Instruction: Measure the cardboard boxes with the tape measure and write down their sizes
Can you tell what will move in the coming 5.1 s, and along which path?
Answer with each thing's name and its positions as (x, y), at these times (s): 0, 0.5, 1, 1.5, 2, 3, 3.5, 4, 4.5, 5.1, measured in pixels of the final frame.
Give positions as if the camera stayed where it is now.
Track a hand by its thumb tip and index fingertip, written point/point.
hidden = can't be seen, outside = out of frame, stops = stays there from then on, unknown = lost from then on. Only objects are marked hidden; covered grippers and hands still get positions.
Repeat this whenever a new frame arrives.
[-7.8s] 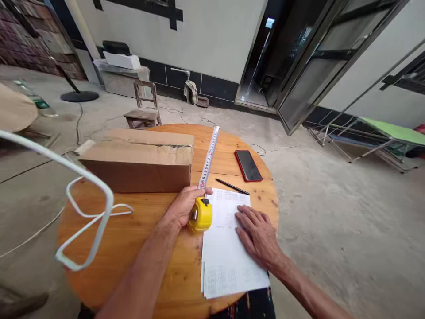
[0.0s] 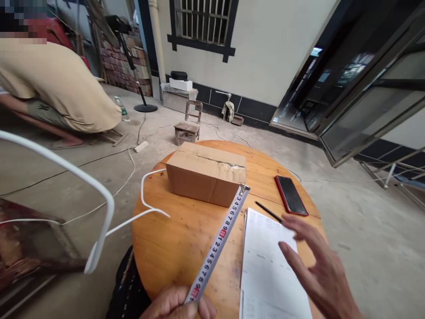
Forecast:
yellow tape measure: hidden hidden outside outside outside outside (60, 292) (81, 262) (80, 259) outside
taped cardboard box: (207, 174) (206, 179) (213, 205) (210, 209) (207, 209) (203, 207) (205, 209) (207, 210) (207, 206) (198, 195)
right hand: (281, 242)/(282, 222) (228, 198)/(224, 162) (239, 233)/(234, 188) (240, 237)/(234, 191) (249, 222)/(226, 188) (218, 235)/(193, 226) (216, 244)/(195, 230) (217, 243)/(195, 229) (213, 238)/(193, 226) (200, 208)/(183, 199)

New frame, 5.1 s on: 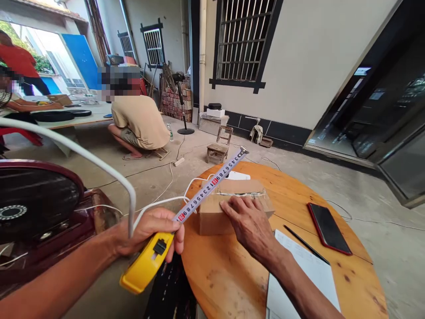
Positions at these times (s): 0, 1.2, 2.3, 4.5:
yellow tape measure: (149, 261) hidden (200, 285) hidden
taped cardboard box: (232, 205) (232, 210) (234, 201) (236, 182)
right hand: (234, 215)/(221, 205) (234, 195)/(232, 186) (241, 181)/(237, 180) (349, 274)/(337, 272)

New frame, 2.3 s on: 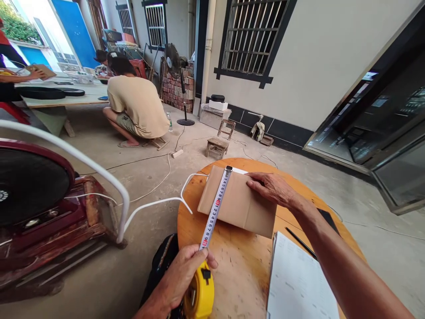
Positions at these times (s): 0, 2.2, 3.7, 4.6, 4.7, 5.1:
yellow tape measure: (201, 290) hidden outside (313, 300) stops
taped cardboard box: (239, 201) (241, 180) stops
black pen: (301, 243) (301, 243) outside (352, 303) (355, 302) outside
right hand: (250, 181)/(244, 180) (353, 283)/(340, 279) outside (349, 290)/(340, 282) (348, 286)/(340, 277) (362, 291)/(357, 289)

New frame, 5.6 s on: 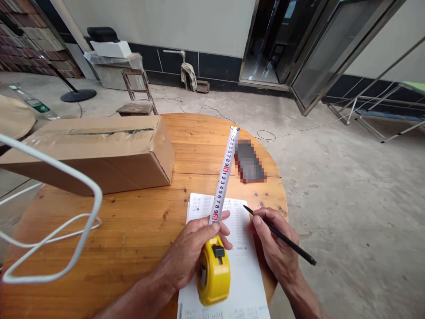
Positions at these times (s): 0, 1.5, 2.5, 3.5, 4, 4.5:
black pen: (280, 235) (287, 221) (270, 222) (266, 222) stops
left hand: (222, 223)/(228, 235) (225, 224)/(234, 241) (225, 223)/(234, 240) (225, 223)/(234, 241) (225, 222)/(233, 239) (225, 221)/(232, 237)
right hand: (257, 219)/(254, 217) (258, 209)/(255, 210) (248, 211)/(244, 214) (245, 212)/(241, 214) stops

